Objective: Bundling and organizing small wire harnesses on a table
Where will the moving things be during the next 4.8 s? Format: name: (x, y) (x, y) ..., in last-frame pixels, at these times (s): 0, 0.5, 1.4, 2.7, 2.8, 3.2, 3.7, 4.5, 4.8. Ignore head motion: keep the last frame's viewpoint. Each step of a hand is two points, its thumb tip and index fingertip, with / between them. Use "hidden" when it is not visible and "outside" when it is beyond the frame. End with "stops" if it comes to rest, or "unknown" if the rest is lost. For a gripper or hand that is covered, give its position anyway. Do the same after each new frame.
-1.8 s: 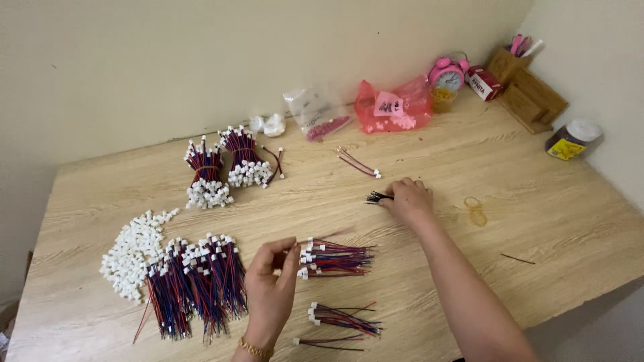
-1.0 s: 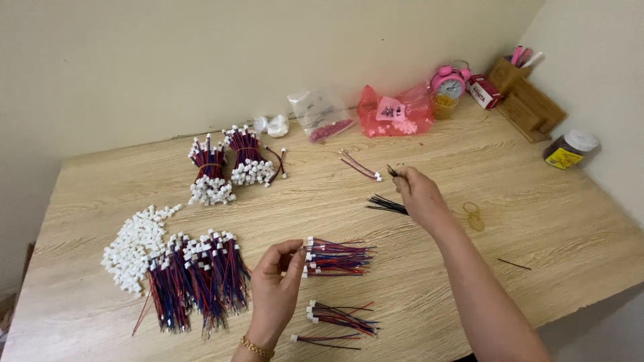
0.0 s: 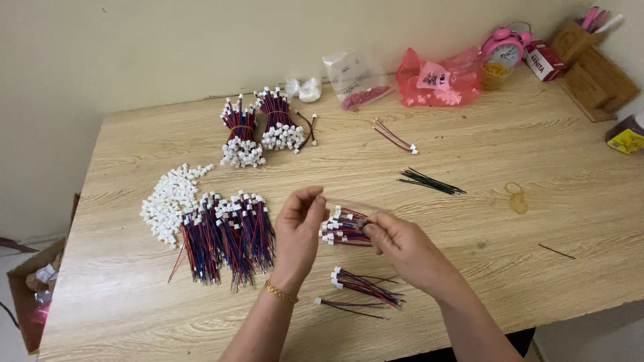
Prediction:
small bunch of black wires: (365, 223) (369, 221) (368, 224) (358, 225) (358, 222) (391, 206) (384, 223) (373, 228) (373, 232)
wire harness with white connector: (350, 202) (355, 224) (355, 225) (355, 224) (356, 230) (361, 265) stops
left hand: (323, 201)/(323, 191) (349, 226)/(352, 222) (338, 223)/(341, 213) (343, 228)/(342, 218) (340, 236)/(340, 226) (335, 255)/(332, 246) (338, 243)/(339, 235) (340, 227)/(346, 222) (340, 228)/(348, 225)
right hand: (370, 225)/(360, 231) (363, 226)/(358, 230) (359, 226)/(360, 225) (353, 228)/(356, 226) (355, 228)/(355, 232) (390, 209)/(384, 214) (370, 228)/(368, 227) (365, 230)/(364, 224) (361, 232)/(361, 228)

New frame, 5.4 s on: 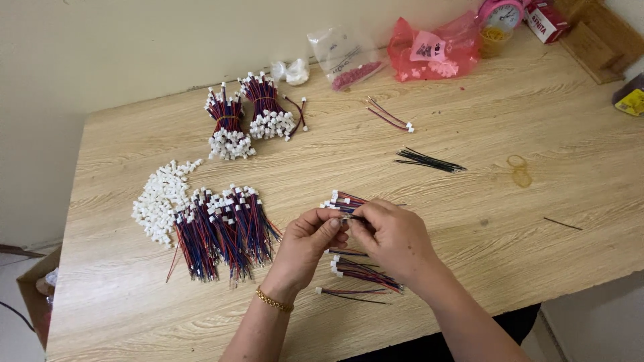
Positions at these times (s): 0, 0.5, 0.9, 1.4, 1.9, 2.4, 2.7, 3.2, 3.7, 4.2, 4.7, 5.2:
small bunch of black wires: (361, 220) (357, 225) (356, 215) (388, 201) (381, 212) (371, 219) (372, 222) (377, 216) (373, 216) (371, 219) (375, 206) (387, 211)
wire harness with white connector: (351, 219) (350, 223) (352, 234) (359, 248) (359, 248) hidden hidden hidden hidden hidden hidden hidden
wire harness with white connector: hidden hidden hidden hidden (344, 216) (349, 214) (354, 219) (352, 216) (351, 219) (353, 222) (355, 226) hidden
left hand: (336, 219)/(343, 217) (335, 226)/(340, 222) (335, 232)/(339, 228) (322, 221)/(320, 211) (320, 218)/(319, 213) (338, 222)/(339, 211) (349, 225)/(350, 218) (337, 219)/(342, 212) (337, 219)/(344, 213) (340, 222)/(347, 216) (335, 231)/(340, 224) (340, 220)/(336, 214)
right hand: (352, 223)/(354, 218) (349, 227)/(349, 222) (361, 225)/(356, 230) (382, 202)/(378, 204) (372, 212)/(365, 209) (356, 223)/(353, 218) (356, 225)/(352, 221) (360, 218)/(359, 215) (358, 222)/(360, 219) (358, 222)/(361, 219) (367, 209)/(360, 214) (373, 209)/(371, 213)

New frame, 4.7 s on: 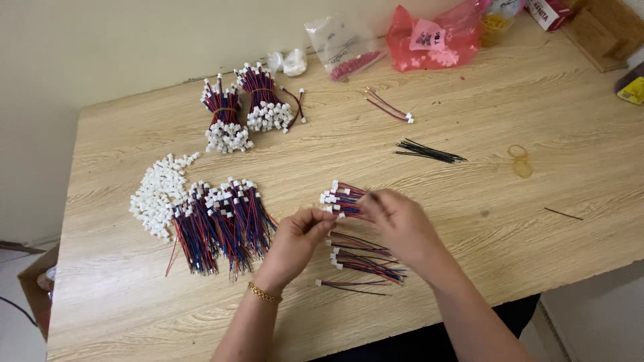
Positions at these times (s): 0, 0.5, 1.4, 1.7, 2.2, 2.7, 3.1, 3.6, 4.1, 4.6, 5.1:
small bunch of black wires: (374, 198) (386, 203) (374, 209) (375, 208) (374, 206) (374, 206) (371, 207) (364, 211) (405, 174) (384, 194) (379, 202)
wire harness with white connector: hidden (355, 208) (355, 202) (356, 206) (353, 209) (353, 209) (354, 210) (354, 216) (361, 243) hidden hidden
left hand: (334, 223)/(339, 217) (339, 213)/(335, 207) (346, 206)/(348, 198) (344, 210)/(343, 204) (340, 207)/(345, 203) (338, 208)/(346, 205) (341, 209)/(347, 206) (343, 213)/(347, 211) (331, 210)/(334, 203) (343, 176)/(341, 173) (359, 200)/(359, 191)
right hand: (366, 201)/(359, 207) (372, 201)/(370, 205) (359, 211)/(355, 206) (359, 211)/(356, 208) (359, 213)/(361, 209) (360, 212)/(362, 209) (358, 214)/(361, 210) (351, 219)/(352, 215) (407, 179)/(394, 184) (385, 200)/(378, 201) (368, 202)/(363, 202)

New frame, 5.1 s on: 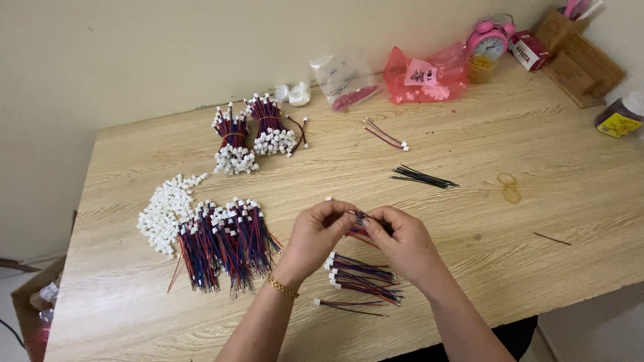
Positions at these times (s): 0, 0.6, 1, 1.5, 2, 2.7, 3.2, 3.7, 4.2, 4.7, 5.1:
small bunch of black wires: (376, 221) (383, 220) (376, 225) (376, 224) (371, 221) (362, 219) (385, 215) (379, 227) (393, 218) (387, 220) (385, 221)
wire harness with white connector: (359, 216) (358, 220) (355, 225) (357, 227) (358, 224) (357, 234) hidden hidden hidden hidden hidden
left hand: (357, 219)/(358, 211) (344, 221)/(353, 209) (343, 224)/(347, 208) (346, 227)/(349, 212) (346, 225)/(348, 213) (346, 233)/(349, 219) (343, 240)/(341, 232) (345, 237)/(341, 230) (344, 203)/(343, 199) (333, 199)/(334, 194) (339, 217)/(345, 208)
right hand: (366, 221)/(361, 221) (369, 222)/(367, 218) (361, 227)/(362, 224) (365, 227)/(368, 226) (365, 228)/(367, 226) (365, 225)/(358, 227) (381, 213)/(376, 217) (366, 230)/(365, 227) (386, 219)/(381, 220) (379, 221)/(373, 219) (375, 218)/(368, 220)

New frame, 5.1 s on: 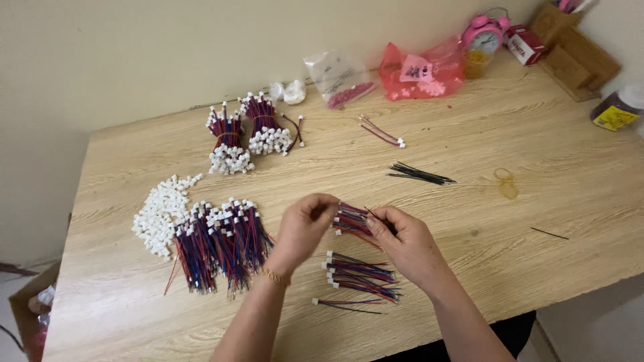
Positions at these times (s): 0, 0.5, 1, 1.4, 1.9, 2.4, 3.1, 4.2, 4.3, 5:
small bunch of black wires: (380, 220) (368, 229) (372, 225) (368, 228) (368, 226) (355, 238) (387, 228) (370, 222) stops
wire harness with white connector: (354, 208) (355, 224) (351, 221) (348, 222) (351, 223) (350, 237) hidden hidden hidden hidden
left hand: (335, 217)/(340, 208) (349, 228)/(350, 226) (338, 222)/(343, 215) (336, 224)/(341, 213) (340, 227)/(343, 215) (341, 244)/(345, 235) (342, 205)/(341, 202) (337, 213)/(347, 210) stops
right hand: (370, 218)/(364, 220) (356, 230)/(353, 230) (357, 226)/(355, 227) (352, 230)/(352, 228) (355, 228)/(357, 226) (352, 242)/(348, 242) (376, 229)/(376, 229) (354, 223)/(353, 222) (354, 224)/(354, 224) (355, 226)/(358, 229)

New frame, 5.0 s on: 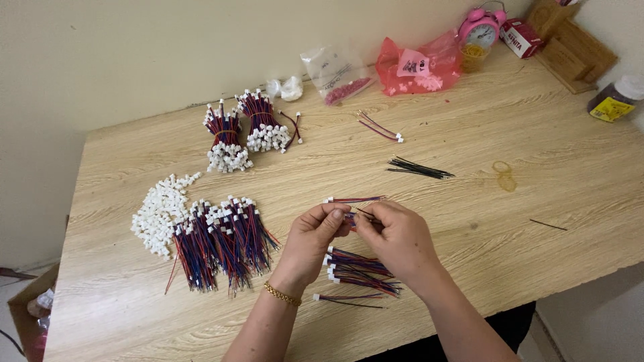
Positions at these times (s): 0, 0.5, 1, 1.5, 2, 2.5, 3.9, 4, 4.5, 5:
small bunch of black wires: (368, 217) (375, 210) (380, 204) (365, 212) (358, 210) (354, 217) hidden hidden hidden hidden
bunch of black wires: (420, 168) (420, 168) (420, 168) (420, 168) (420, 168) (420, 168) (420, 168) (420, 168) (402, 164) (423, 143)
wire harness with white connector: hidden hidden hidden (347, 207) (350, 200) (348, 220) (352, 237) (360, 257) hidden hidden
left hand: (340, 211)/(350, 209) (340, 221)/(348, 219) (323, 215)/(324, 207) (327, 204)/(324, 202) (324, 211)/(324, 197) (337, 222)/(342, 210) (339, 246)/(345, 242) (333, 254)/(341, 249) (332, 261)/(337, 254) (336, 254)/(341, 244)
right hand: (356, 220)/(359, 222) (349, 226)/(349, 227) (378, 207)/(377, 212) (367, 217)/(364, 211) (361, 215)/(359, 215) (356, 219)/(357, 222) (350, 242)/(353, 240) (376, 215)/(373, 216) (403, 170)/(410, 166) (424, 150)/(423, 155)

